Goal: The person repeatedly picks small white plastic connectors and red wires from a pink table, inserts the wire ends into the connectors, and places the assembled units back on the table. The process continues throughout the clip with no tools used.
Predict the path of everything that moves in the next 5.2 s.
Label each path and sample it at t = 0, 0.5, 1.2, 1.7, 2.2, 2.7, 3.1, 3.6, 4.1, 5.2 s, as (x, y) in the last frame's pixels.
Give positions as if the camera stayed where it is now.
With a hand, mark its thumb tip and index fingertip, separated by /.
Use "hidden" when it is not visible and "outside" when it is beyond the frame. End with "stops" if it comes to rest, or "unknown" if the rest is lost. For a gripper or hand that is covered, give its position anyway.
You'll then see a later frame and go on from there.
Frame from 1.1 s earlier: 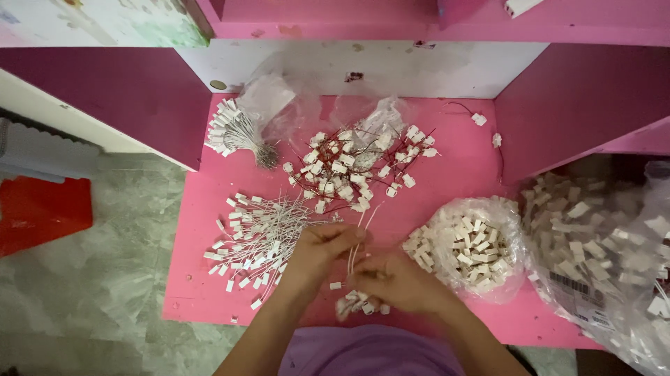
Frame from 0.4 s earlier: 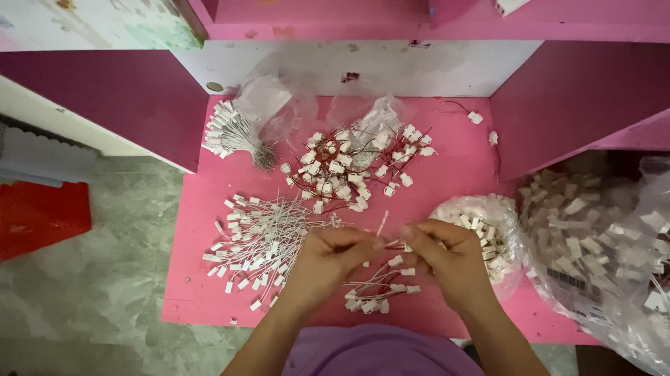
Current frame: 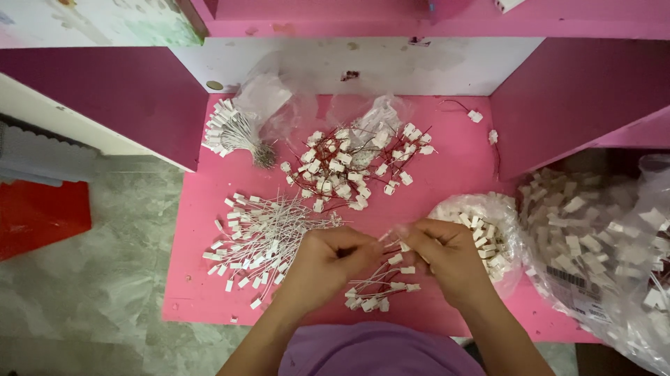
white two-wire lead with plug: (380, 242) (380, 244) (378, 252) (386, 259) (380, 257) (376, 258) (373, 253) (374, 254) (360, 286) hidden
small white connector with red wire: (404, 245) (401, 243) (392, 244) (400, 251) (387, 253) (379, 252) (381, 248) (378, 250) (381, 270) hidden
white two-wire lead with plug: hidden hidden hidden hidden hidden hidden hidden hidden (315, 233) (373, 255)
left hand: (374, 253)/(380, 249) (371, 250)/(380, 256) (371, 260)/(381, 270) (374, 269)/(373, 285) (378, 259)/(374, 276) (370, 260)/(371, 271) (367, 255)/(368, 256) (372, 255)/(367, 254) (329, 218)/(326, 217) (371, 240)/(371, 237)
right hand: (405, 232)/(402, 243) (404, 237)/(397, 233) (399, 239)/(393, 243) (403, 232)/(396, 244) (385, 240)/(379, 251) (379, 242)/(375, 256) (392, 239)/(381, 247) (384, 243)/(375, 249) (383, 255)/(381, 269) (378, 244)/(372, 251)

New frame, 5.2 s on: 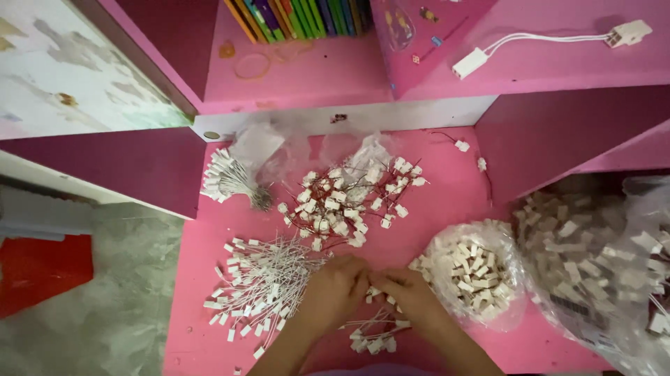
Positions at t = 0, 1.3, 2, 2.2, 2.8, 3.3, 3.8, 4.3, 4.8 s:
white two-wire lead with plug: (368, 290) (393, 300) (387, 307) (385, 309) (382, 303) (376, 316) stops
white two-wire lead with plug: hidden hidden hidden hidden hidden hidden (340, 257) (339, 251) (349, 287)
left hand: (365, 275)/(366, 271) (382, 302)/(384, 288) (372, 298)/(367, 288) (375, 290)/(369, 288) (382, 300)/(382, 284) (326, 239)/(314, 236) (338, 239)/(334, 236) (333, 248)/(335, 244) (342, 253)/(349, 252)
right hand: (374, 277)/(369, 284) (409, 271)/(405, 277) (412, 279)/(402, 285) (401, 285)/(390, 287) (400, 281)/(391, 284) (409, 271)/(404, 282) (358, 263)/(357, 272) (336, 255)/(336, 258) (364, 270)/(358, 267)

